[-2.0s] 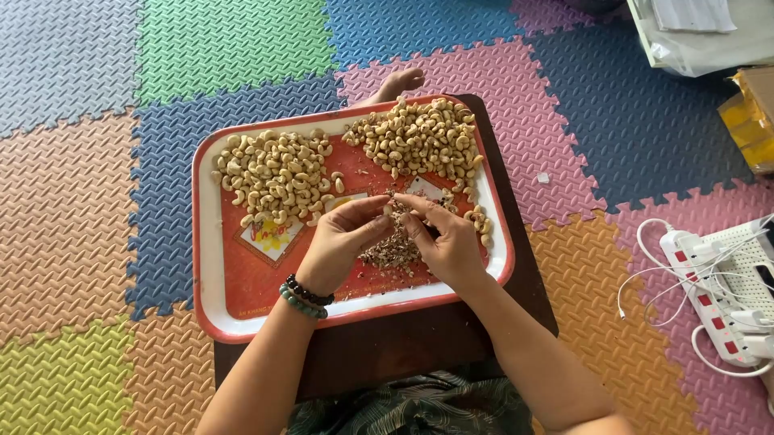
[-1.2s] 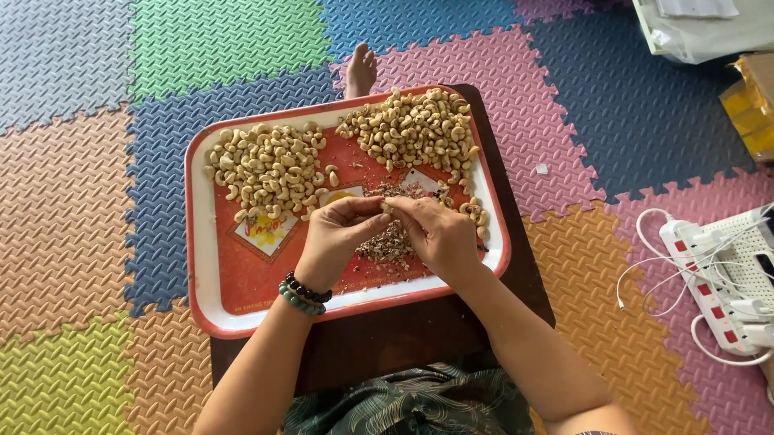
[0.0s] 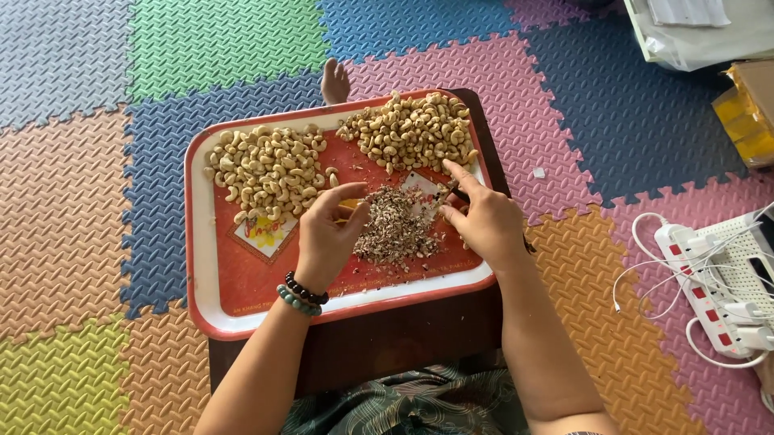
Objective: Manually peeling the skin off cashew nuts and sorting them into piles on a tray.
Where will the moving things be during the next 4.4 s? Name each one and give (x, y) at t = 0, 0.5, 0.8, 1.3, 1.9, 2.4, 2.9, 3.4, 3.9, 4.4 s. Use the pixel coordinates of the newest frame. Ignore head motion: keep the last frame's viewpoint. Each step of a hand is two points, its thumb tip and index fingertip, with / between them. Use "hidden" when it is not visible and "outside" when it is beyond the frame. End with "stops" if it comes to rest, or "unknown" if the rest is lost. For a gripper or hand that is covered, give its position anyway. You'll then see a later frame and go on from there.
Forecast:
small black-handled peeling knife: (466, 198) (425, 219) (430, 227) (421, 231) (425, 226) (426, 231) (424, 232) (428, 228) (421, 231) (429, 229)
cashew nut: (440, 209) (391, 217) (374, 202) (375, 201) (379, 201) (380, 205) (381, 205) (380, 199) (380, 203) (378, 212)
left hand: (366, 207)/(363, 184) (384, 226)/(388, 208) (366, 209)/(372, 197) (366, 209)/(372, 196) (378, 214)/(374, 189) (379, 218)/(376, 187) (379, 216)/(376, 189) (373, 212)/(375, 189) (374, 215)/(376, 190) (374, 216)/(381, 202)
right hand: (443, 212)/(445, 164) (394, 226)/(402, 178) (400, 217)/(391, 195) (387, 222)/(379, 210) (392, 214)/(382, 202) (393, 223)/(385, 208) (392, 223)/(384, 212) (395, 214)/(387, 196) (386, 220)/(381, 194) (388, 220)/(380, 202)

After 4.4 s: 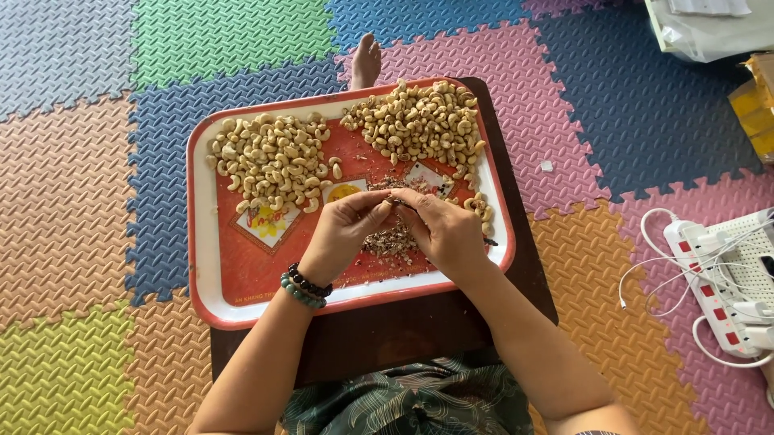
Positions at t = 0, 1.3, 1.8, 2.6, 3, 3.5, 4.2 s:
left hand: (384, 206)/(391, 192) (374, 199)/(386, 188) (372, 196)/(380, 181) (386, 211)/(386, 189) (386, 211)/(384, 184) (384, 209)/(386, 193) (379, 204)/(388, 199)

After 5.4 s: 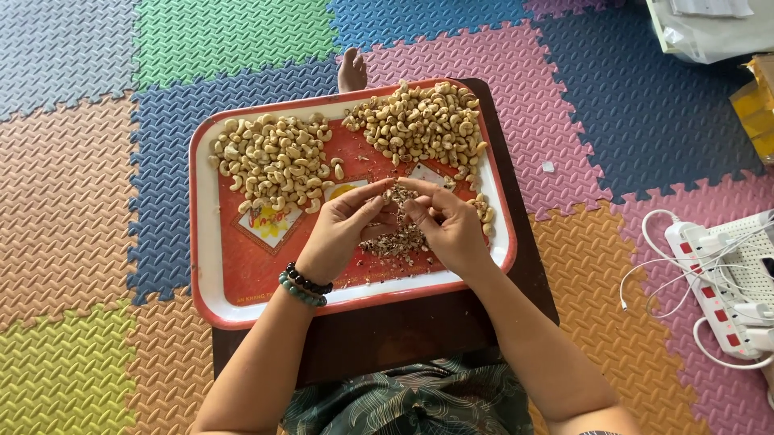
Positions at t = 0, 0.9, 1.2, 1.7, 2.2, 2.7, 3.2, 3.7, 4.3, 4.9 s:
left hand: (377, 199)/(386, 183) (380, 203)/(390, 196) (383, 202)/(390, 191) (383, 205)/(390, 195) (383, 206)/(389, 194) (372, 192)/(377, 181) (379, 200)/(381, 185) (384, 205)/(384, 191) stops
right hand: (407, 203)/(400, 183) (402, 209)/(392, 194) (404, 205)/(396, 190) (406, 206)/(395, 194) (402, 202)/(393, 189) (396, 214)/(388, 201) (400, 208)/(391, 197) (398, 209)/(392, 186) stops

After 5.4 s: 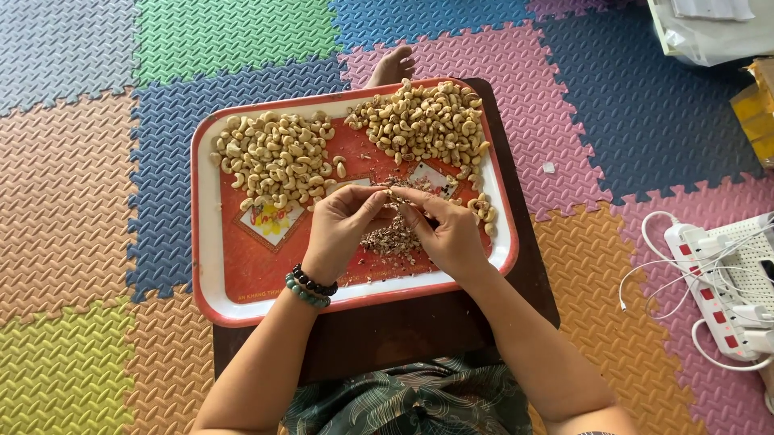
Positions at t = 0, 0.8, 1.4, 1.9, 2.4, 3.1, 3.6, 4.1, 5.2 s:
small black-handled peeling knife: (432, 221) (431, 220) (432, 216) (435, 216) (433, 218) (432, 221) (441, 225) (444, 213) (489, 191)
left hand: (379, 193)/(382, 189) (386, 203)/(387, 185) (385, 202)/(389, 185) (383, 203)/(390, 187) (387, 208)/(394, 195) (386, 203)/(390, 190) (385, 202)/(387, 196) (383, 203)/(384, 180) (304, 176)/(297, 147)
right hand: (398, 207)/(389, 189) (399, 208)/(393, 192) (405, 205)/(395, 187) (406, 205)/(397, 189) (400, 211)/(398, 195) (395, 208)/(394, 187) (403, 210)/(392, 191) (416, 195)/(411, 171) (466, 190)/(477, 144)

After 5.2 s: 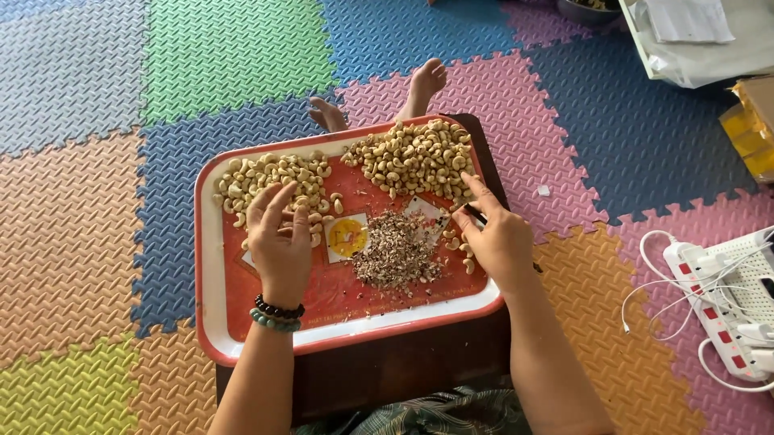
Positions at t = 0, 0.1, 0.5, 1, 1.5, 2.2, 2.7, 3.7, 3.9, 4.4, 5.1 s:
small black-handled peeling knife: (478, 216) (475, 217) (438, 226) (424, 238) (423, 240) (421, 247) (419, 245) (416, 247) (413, 249) (423, 252) (426, 253)
cashew nut: (456, 210) (454, 211) (408, 218) (386, 231) (387, 236) (376, 222) (375, 221) (374, 221) (372, 220) (375, 227) (376, 227)
left hand: (299, 208)/(291, 181) (308, 206)/(297, 179) (384, 233)/(383, 210) (379, 239)/(379, 226) (377, 239)/(379, 227) (369, 227)/(372, 218) (371, 225)/(374, 221) (372, 231)/(371, 210) (373, 232)/(368, 204) (373, 233)/(372, 214) (373, 233)/(376, 214)
right hand: (456, 216)/(464, 172) (455, 220)/(461, 174) (413, 224)/(412, 185) (394, 245)/(401, 202) (391, 245)/(401, 208) (389, 240)/(382, 223) (390, 234)/(380, 220) (382, 236)/(376, 217) (380, 239)/(374, 217) (390, 236)/(377, 223) (384, 238)/(374, 230)

